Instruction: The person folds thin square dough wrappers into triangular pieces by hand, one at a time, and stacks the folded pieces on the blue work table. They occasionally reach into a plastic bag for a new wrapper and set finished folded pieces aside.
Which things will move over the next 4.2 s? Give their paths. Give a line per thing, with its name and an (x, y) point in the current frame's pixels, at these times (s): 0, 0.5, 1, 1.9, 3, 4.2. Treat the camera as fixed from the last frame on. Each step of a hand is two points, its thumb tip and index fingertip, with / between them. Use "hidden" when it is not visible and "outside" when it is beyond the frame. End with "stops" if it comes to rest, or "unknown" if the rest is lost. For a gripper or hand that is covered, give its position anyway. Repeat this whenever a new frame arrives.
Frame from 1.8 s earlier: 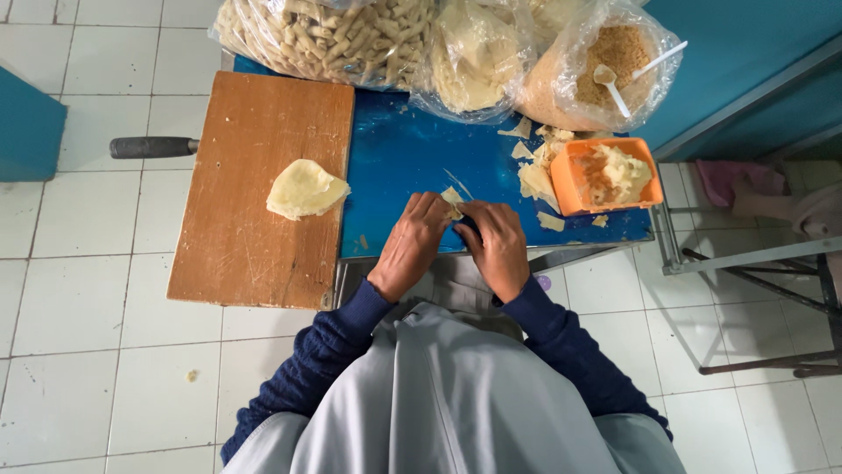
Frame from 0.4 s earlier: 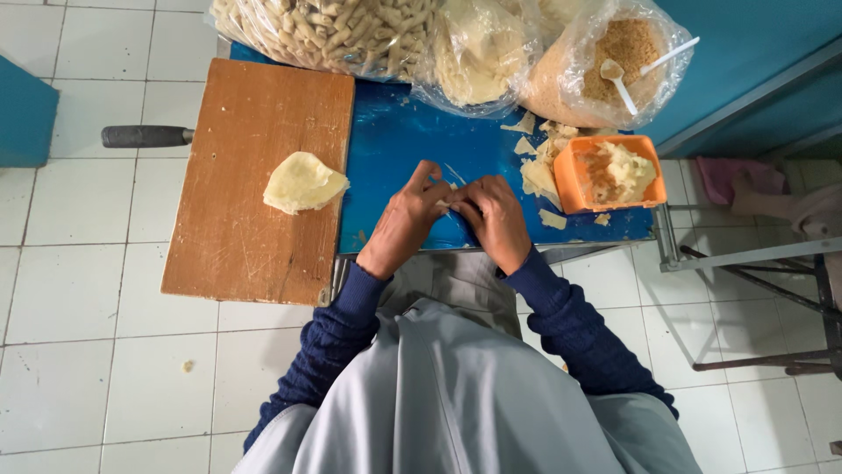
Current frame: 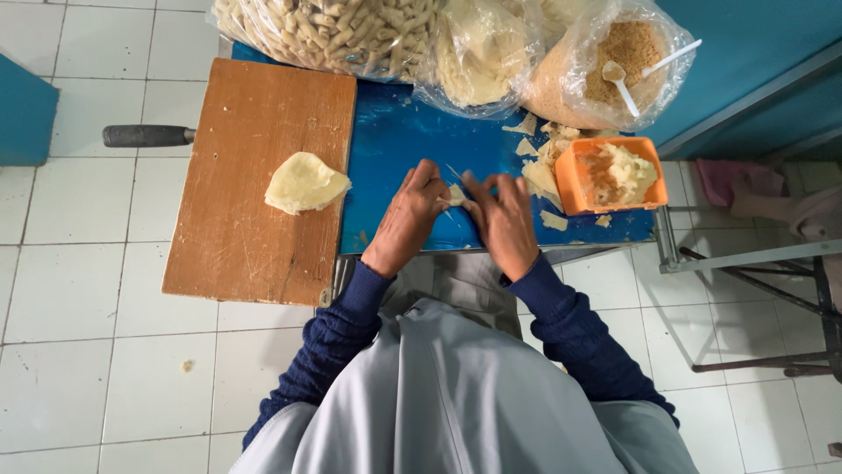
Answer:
stack of dough wrappers: (307, 183) (307, 183) (307, 183) (342, 182) (422, 203) (416, 189)
thin dough wrapper: hidden hidden hidden hidden (482, 152) (462, 164)
left hand: (447, 209)/(445, 197) (444, 204)/(445, 188) (434, 194)/(440, 174) (339, 184)/(310, 173) (418, 196)/(420, 186) (395, 200)/(399, 170)
right hand: (469, 199)/(468, 173) (462, 196)/(454, 169) (470, 192)/(460, 158) outside (500, 138)/(495, 140) (485, 175)/(471, 162)

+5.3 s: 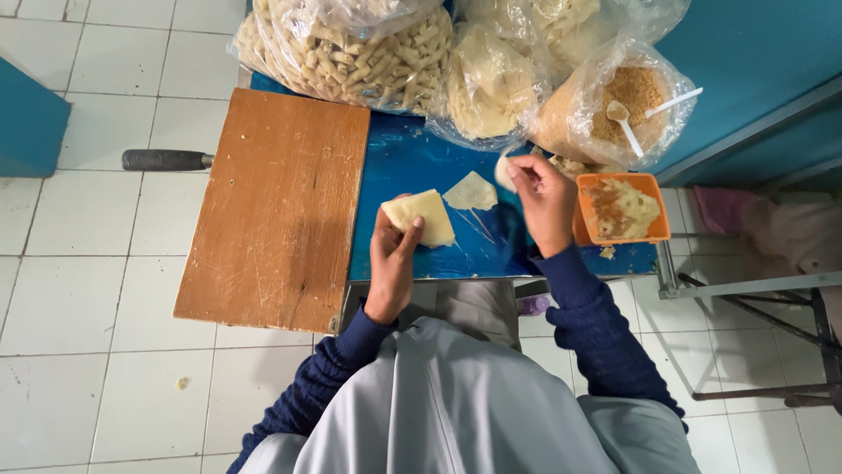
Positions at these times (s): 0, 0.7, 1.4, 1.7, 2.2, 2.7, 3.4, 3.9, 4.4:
stack of dough wrappers: (421, 217) (430, 213) (438, 223) (438, 224) (441, 226) (440, 228) (420, 229) (415, 220) (426, 218)
thin dough wrapper: (505, 172) (472, 195) (472, 195) (472, 195) (472, 195) (472, 195) (472, 195) hidden hidden
thin dough wrapper: hidden hidden (447, 217) (448, 218) (451, 217) (467, 225) (502, 170) (465, 205) (468, 207)
left hand: (418, 218)/(413, 198) (411, 220)/(412, 190) (443, 226)/(433, 192) (441, 226)/(435, 193) (444, 230)/(433, 194) (446, 232)/(433, 194) (421, 229)/(410, 200) (416, 218)/(404, 191) (425, 217)/(419, 193)
right hand: (510, 167)/(511, 166) (470, 219)/(468, 204) (460, 225)/(454, 225) (465, 221)/(455, 224) (468, 221)/(461, 224) (484, 209)/(478, 214) (499, 179)/(504, 177) (473, 223)/(471, 213) (482, 212)/(481, 192)

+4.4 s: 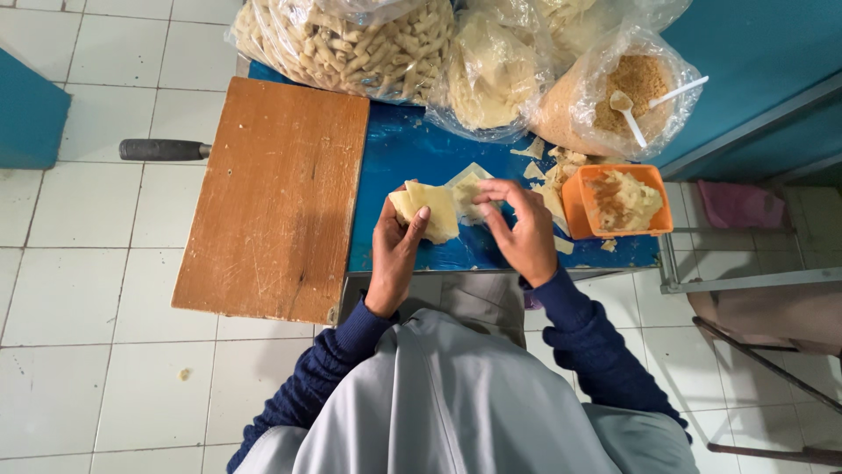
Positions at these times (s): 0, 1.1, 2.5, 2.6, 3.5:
stack of dough wrappers: (426, 211) (416, 208) (442, 217) (445, 220) (413, 215)
thin dough wrapper: hidden hidden (449, 207) (451, 212) (468, 207)
left hand: (425, 209)/(419, 185) (383, 208)/(399, 177) (433, 208)/(438, 180) (442, 213)/(441, 182) (416, 214)/(403, 180)
right hand: (482, 204)/(481, 184) (481, 227)/(474, 217) (464, 218)/(464, 215) (463, 222)/(465, 218) (484, 231)/(478, 222)

